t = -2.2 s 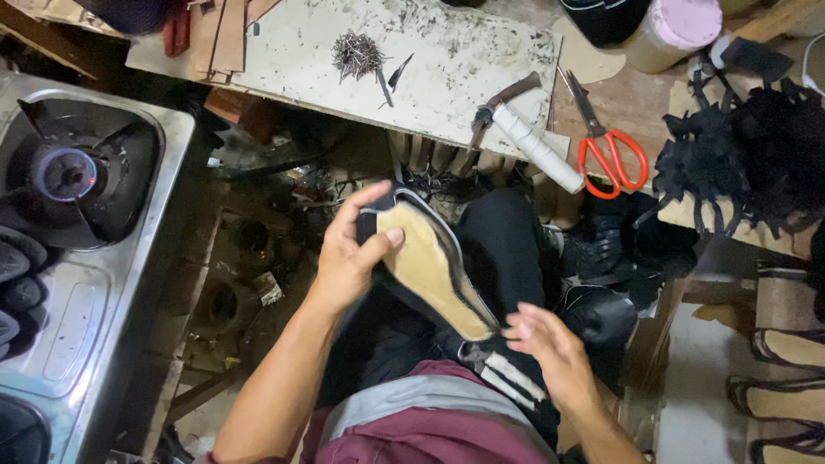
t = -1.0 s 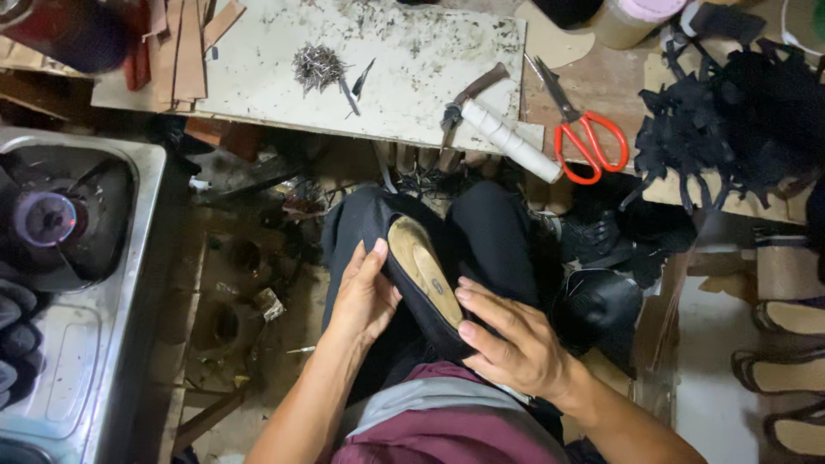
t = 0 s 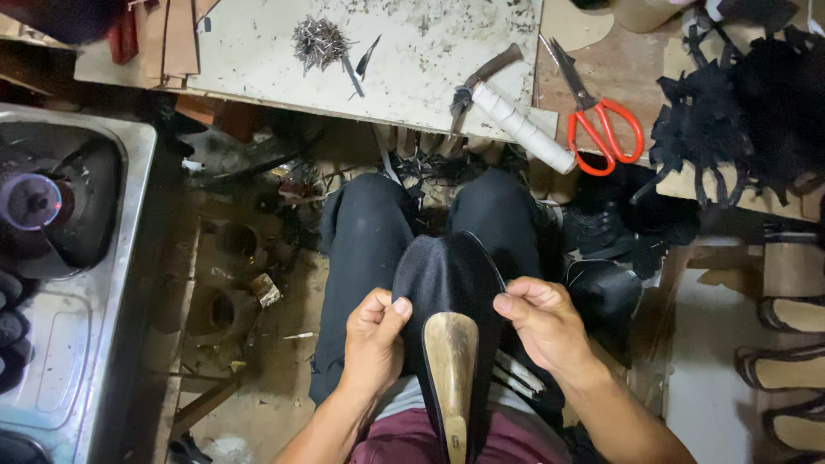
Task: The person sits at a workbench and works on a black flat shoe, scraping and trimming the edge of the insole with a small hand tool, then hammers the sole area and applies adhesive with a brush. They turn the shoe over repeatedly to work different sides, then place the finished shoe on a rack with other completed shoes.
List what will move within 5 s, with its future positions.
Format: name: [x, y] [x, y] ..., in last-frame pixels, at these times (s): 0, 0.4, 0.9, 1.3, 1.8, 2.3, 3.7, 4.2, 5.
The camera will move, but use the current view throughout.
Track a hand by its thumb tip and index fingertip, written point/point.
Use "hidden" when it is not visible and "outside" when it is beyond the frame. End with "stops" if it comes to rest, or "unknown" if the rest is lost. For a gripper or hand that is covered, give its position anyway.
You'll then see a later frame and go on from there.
black flat shoe on a wooden last: [450, 338] [457, 342] [431, 267] [433, 219] [438, 241] [425, 233] [440, 241] [451, 208] [412, 239]
metal pincers with white-wrapped handles: [513, 374] [513, 374] [513, 374] [498, 349] [515, 245] [499, 231] [511, 258] [557, 278] [393, 314]
left hand: [404, 304]/[401, 312] [419, 298]/[469, 292] [410, 257]/[429, 225] [472, 250]/[458, 206] [473, 264]/[462, 230] [470, 256]/[461, 221] [475, 267]/[471, 233] [449, 202]/[428, 165] [366, 270]/[342, 255]
right hand: [507, 302]/[506, 296] [510, 307]/[504, 302] [491, 320]/[493, 310] [483, 360]/[483, 334] [513, 261]/[497, 253] [495, 236]/[495, 233] [492, 267]/[498, 271] [517, 280]/[506, 254] [409, 307]/[406, 293]

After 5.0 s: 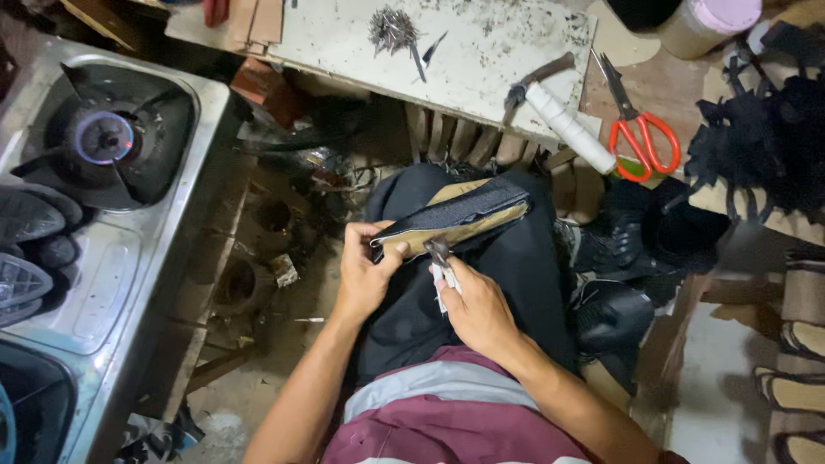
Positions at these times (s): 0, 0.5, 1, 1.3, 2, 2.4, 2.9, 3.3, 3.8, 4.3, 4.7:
black flat shoe on a wooden last: [451, 219] [456, 224] [466, 224] [468, 221] [465, 226] [479, 227] [463, 228] [437, 302] [458, 274] [509, 270] [499, 268]
metal pincers with white-wrapped handles: [443, 268] [446, 272] [448, 268] [443, 266] [452, 299] [450, 311] [460, 305] [463, 101] [502, 192] [537, 245] [524, 251]
left hand: [404, 243]/[382, 227] [410, 262]/[409, 236] [409, 255]/[416, 226] [424, 233]/[422, 215] [405, 272]/[416, 222] [414, 291]/[433, 239] [396, 268]/[416, 222] [388, 284]/[415, 254] [454, 252]/[440, 217] [523, 250]/[513, 196] [505, 233]/[512, 201]
right hand: [442, 282]/[439, 270] [447, 290]/[445, 260] [455, 285]/[462, 281] [446, 279]/[455, 275] [452, 313]/[447, 320] [447, 323]/[441, 321] [480, 319]/[455, 294] [476, 116]/[473, 111] [497, 194]/[492, 198] [566, 262]/[545, 228] [545, 277]/[535, 231]

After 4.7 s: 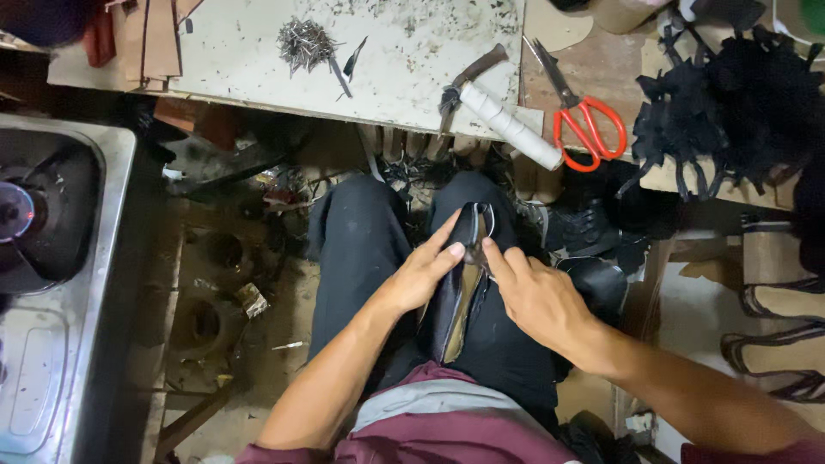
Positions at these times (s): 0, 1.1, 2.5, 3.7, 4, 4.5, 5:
black flat shoe on a wooden last: [460, 281] [471, 291] [479, 291] [477, 293] stops
metal pincers with white-wrapped handles: [482, 260] [517, 269] [534, 263] [522, 269] [516, 278] [503, 280] [525, 293]
left hand: [460, 246]/[464, 208] [479, 254]/[474, 219] [492, 256]/[488, 227] [491, 253]/[493, 233] [483, 253]/[486, 235] [477, 255]/[485, 239] [484, 272]/[486, 242]
right hand: [507, 284]/[491, 239] [528, 290]/[504, 248] [542, 279]/[526, 252] [537, 290]/[531, 262] [518, 292]/[515, 258] [508, 301]/[512, 263] [530, 313]/[524, 304]

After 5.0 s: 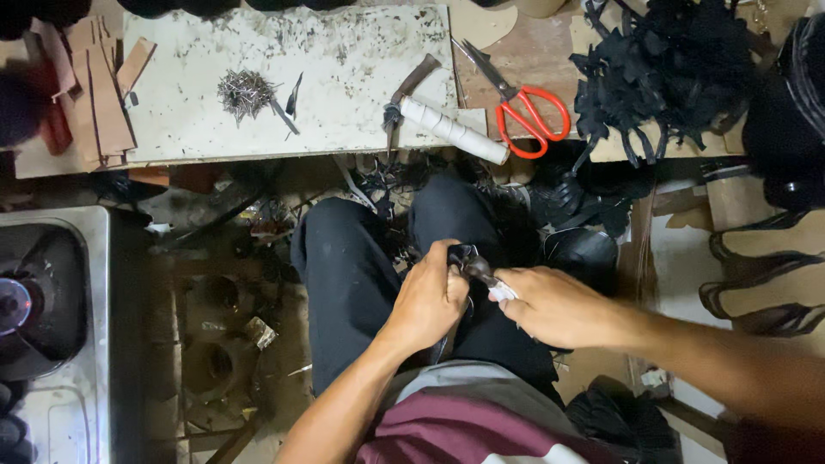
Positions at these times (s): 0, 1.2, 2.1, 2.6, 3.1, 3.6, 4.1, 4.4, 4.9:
black flat shoe on a wooden last: [451, 299] [426, 313] [422, 284] [422, 291] stops
metal pincers with white-wrapped handles: [496, 286] [452, 311] [480, 343] stops
hammer with white-wrapped handle: [440, 124] [440, 124] [608, 184] [466, 256] [471, 253] [502, 288] [453, 254] [453, 258] [532, 275]
left hand: [454, 273]/[453, 243] [404, 279]/[414, 261] [384, 205]/[427, 219] [385, 206]/[429, 218] [369, 205]/[429, 213] stops
right hand: [505, 304]/[500, 295] [464, 328]/[456, 285] [504, 200]/[504, 184] [444, 276]/[445, 253] [466, 275]/[466, 258] [452, 286]/[447, 266] [459, 284]/[457, 262] [464, 290]/[464, 256] [480, 283]/[482, 267]

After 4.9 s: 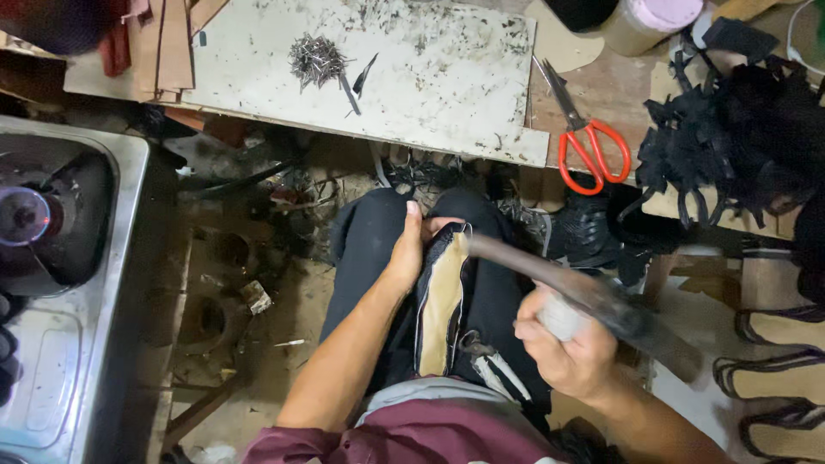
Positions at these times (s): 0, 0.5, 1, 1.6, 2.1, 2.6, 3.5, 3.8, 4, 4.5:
black flat shoe on a wooden last: [442, 300] [441, 300] [440, 309] [439, 307] [437, 308] [462, 314] [484, 315] [473, 301] [461, 276] [430, 280]
metal pincers with white-wrapped handles: [490, 365] [490, 365] [490, 365] [490, 365] [509, 355] [531, 330] [545, 328] [518, 325] [510, 300] [453, 310]
hammer with white-wrapped handle: [570, 313] [495, 266] [540, 138] [549, 152] stops
left hand: [411, 203]/[464, 227] [416, 204]/[464, 219] [460, 249]/[446, 239] [451, 274]/[458, 245] [448, 275]/[449, 255] [477, 299]/[471, 264] [496, 317]/[492, 277] [479, 305]/[472, 257] [458, 277]/[455, 217] [410, 261]/[423, 223]
right hand: [513, 308]/[516, 291] [496, 284]/[510, 263] [540, 162]/[557, 125] [496, 364]/[495, 328] [511, 345]/[500, 322] [524, 345]/[508, 335] [537, 336]/[528, 303] [513, 332]/[511, 287] [517, 298]/[506, 249] [467, 288]/[452, 251]

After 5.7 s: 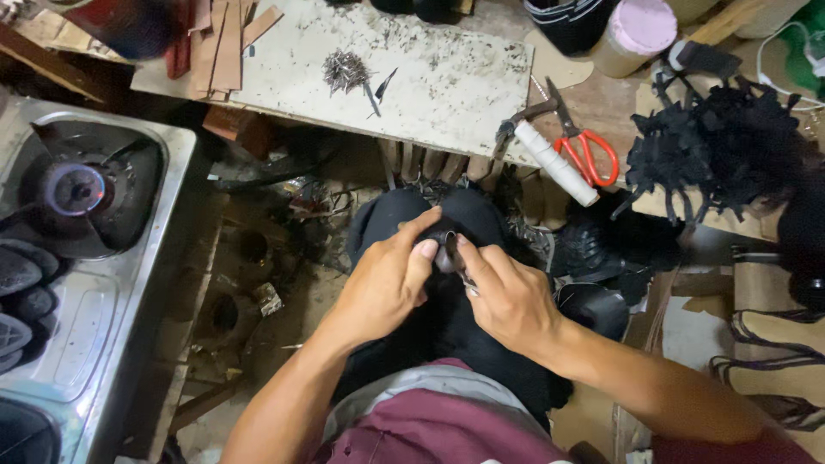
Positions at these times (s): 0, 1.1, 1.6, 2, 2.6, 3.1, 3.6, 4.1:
black flat shoe on a wooden last: [441, 262] [440, 260] [438, 261] [435, 266] [432, 274] stops
metal pincers with white-wrapped handles: [463, 276] [458, 277] [455, 295] [454, 312] [450, 333] [444, 342] [455, 364] [447, 367]
left hand: [428, 248]/[436, 218] [418, 262]/[422, 225] [415, 276]/[417, 242] [416, 287]/[417, 254] [420, 306]/[420, 266] [416, 313]/[420, 277] [420, 329]/[423, 290] [412, 320]/[419, 287]
right hand: [471, 288]/[459, 241] [476, 296]/[460, 247] [464, 312]/[454, 263] [461, 330]/[456, 283] [445, 342]/[440, 307] [443, 352]/[439, 330] [454, 374]/[444, 367] [445, 373]/[427, 375]

